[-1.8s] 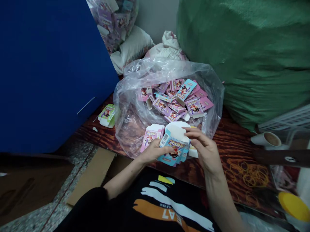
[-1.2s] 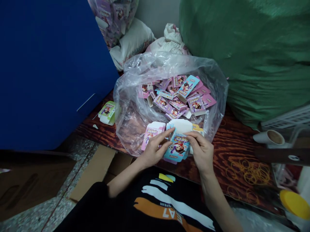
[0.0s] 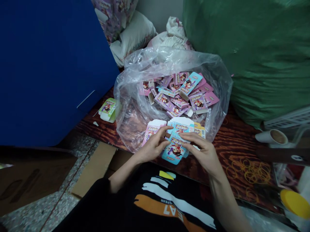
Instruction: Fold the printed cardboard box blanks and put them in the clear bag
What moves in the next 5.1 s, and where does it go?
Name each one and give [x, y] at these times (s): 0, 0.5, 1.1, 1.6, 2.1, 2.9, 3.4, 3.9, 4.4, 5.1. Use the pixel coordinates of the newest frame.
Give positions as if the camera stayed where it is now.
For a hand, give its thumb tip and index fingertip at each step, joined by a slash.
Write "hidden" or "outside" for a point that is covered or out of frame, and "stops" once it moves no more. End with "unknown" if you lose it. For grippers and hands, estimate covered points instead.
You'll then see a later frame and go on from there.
blue printed cardboard box: [175, 149] [189, 78] [175, 89] stops
blue printed cardboard box: hidden [179, 138] [180, 140] [177, 147] [173, 146] [171, 149] [178, 146] [176, 148] [177, 150] [179, 143]
left hand: [170, 142]/[174, 130] [157, 125]/[152, 113] [170, 136]/[170, 125] [185, 171]/[190, 151] [183, 164]/[187, 143] [180, 146]/[182, 138] [172, 141]/[177, 130] [173, 143]/[173, 128] [173, 145]/[175, 129] [172, 136]/[172, 122]
right hand: [182, 143]/[179, 137] [197, 108]/[200, 97] [184, 129]/[188, 132] [181, 142]/[181, 147] [171, 153]/[172, 155] [178, 140]/[175, 140] [188, 134]/[187, 134] [182, 137]/[183, 138] [183, 133]/[184, 136] [187, 128]/[186, 126]

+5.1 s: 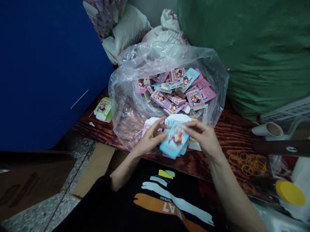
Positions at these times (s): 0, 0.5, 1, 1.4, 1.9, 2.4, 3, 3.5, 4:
blue printed cardboard box: [175, 140] [184, 78] stops
blue printed cardboard box: hidden [176, 136] [172, 147] [172, 142] [177, 143] [172, 144] [171, 145] [172, 148] [178, 121]
left hand: [169, 133]/[168, 119] [166, 127]/[164, 122] [172, 170]/[187, 154] [177, 148]/[178, 144] [172, 137]/[172, 123] [169, 138]/[168, 129] [169, 140]/[172, 128] [168, 140]/[169, 127] [164, 128]/[163, 115]
right hand: [184, 125]/[183, 123] [175, 136]/[179, 125] [179, 138]/[183, 145] [190, 132]/[180, 132] [186, 131]/[183, 133] [175, 137]/[179, 141] [175, 136]/[176, 136] [177, 138]/[176, 137] [191, 116]/[190, 111]

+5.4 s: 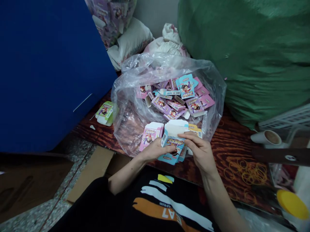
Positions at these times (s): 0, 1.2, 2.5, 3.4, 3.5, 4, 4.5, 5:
blue printed cardboard box: [172, 146] [174, 150] [183, 112] stops
blue printed cardboard box: hidden hidden [174, 145] [173, 153] [171, 158] [172, 150] [176, 149] [173, 150]
left hand: [178, 147]/[179, 148] [171, 148]/[174, 132] [165, 133]/[163, 124] [174, 176]/[186, 160] [175, 180]/[184, 169] [180, 156]/[179, 149] [172, 145]/[173, 131] [172, 148]/[170, 133]
right hand: [182, 139]/[177, 136] [179, 137]/[180, 138] [176, 144]/[179, 132] [178, 150]/[183, 154] [177, 153]/[181, 159] [187, 144]/[182, 138] [186, 139]/[182, 141] [179, 140]/[183, 143]

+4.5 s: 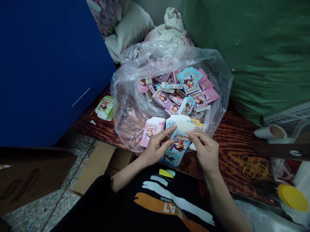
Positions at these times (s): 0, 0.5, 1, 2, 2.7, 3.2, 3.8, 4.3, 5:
blue printed cardboard box: [178, 144] [175, 146] [175, 149] [171, 95] stops
blue printed cardboard box: hidden hidden hidden [171, 153] [175, 145] [178, 136] [186, 130] [177, 149] [182, 141]
left hand: [174, 140]/[175, 126] [174, 143]/[172, 128] [173, 145]/[173, 127] [166, 122]/[165, 110] [169, 141]/[167, 138] [172, 134]/[172, 131] [174, 128]/[172, 123] [188, 159]/[186, 150] [178, 140]/[177, 122]
right hand: [189, 134]/[184, 137] [182, 135]/[185, 138] [182, 137]/[181, 140] [175, 153]/[174, 143] [183, 146]/[186, 135] [176, 136]/[181, 122] [197, 124]/[199, 128] [192, 137]/[186, 146] [194, 132]/[197, 130]

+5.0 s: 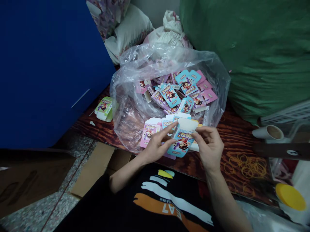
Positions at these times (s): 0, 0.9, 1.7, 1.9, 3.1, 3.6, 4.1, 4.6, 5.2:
blue printed cardboard box: [181, 142] [178, 148] [178, 110] [172, 78] [171, 72] stops
blue printed cardboard box: hidden hidden [178, 138] [177, 136] [179, 140] [176, 144] [176, 146] [175, 147] [197, 81]
left hand: [177, 140]/[176, 123] [174, 146]/[179, 130] [175, 106]/[177, 92] [178, 88]/[174, 65] [177, 133]/[178, 131] [173, 138]/[176, 131] [175, 140]/[173, 126] [175, 141]/[176, 126] [185, 77]/[187, 68]
right hand: [193, 132]/[196, 130] [184, 134]/[185, 136] [187, 129]/[186, 124] [176, 137]/[180, 127] [189, 132]/[184, 129] [187, 133]/[188, 137] [182, 134]/[183, 136] [183, 138]/[180, 137] [201, 125]/[199, 122]

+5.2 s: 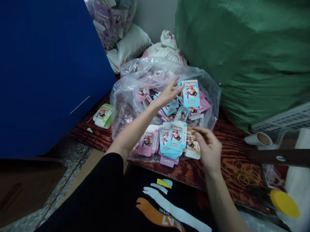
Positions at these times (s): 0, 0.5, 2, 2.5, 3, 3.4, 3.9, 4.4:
blue printed cardboard box: [175, 138] [176, 136] [178, 145] [174, 155] [182, 145] [180, 144] [177, 145] [176, 149]
left hand: [180, 88]/[181, 81] [163, 67]/[162, 47] [175, 154]/[183, 142] [183, 155]/[185, 149] [180, 145]/[179, 135] [176, 149]/[180, 129] [176, 147]/[177, 134] [174, 151]/[176, 133]
right hand: [196, 133]/[194, 129] [179, 137]/[178, 130] [183, 139]/[187, 143] [189, 141]/[181, 141] [193, 136]/[199, 135] [189, 137]/[193, 140] [185, 137]/[183, 137] [182, 140]/[185, 141]

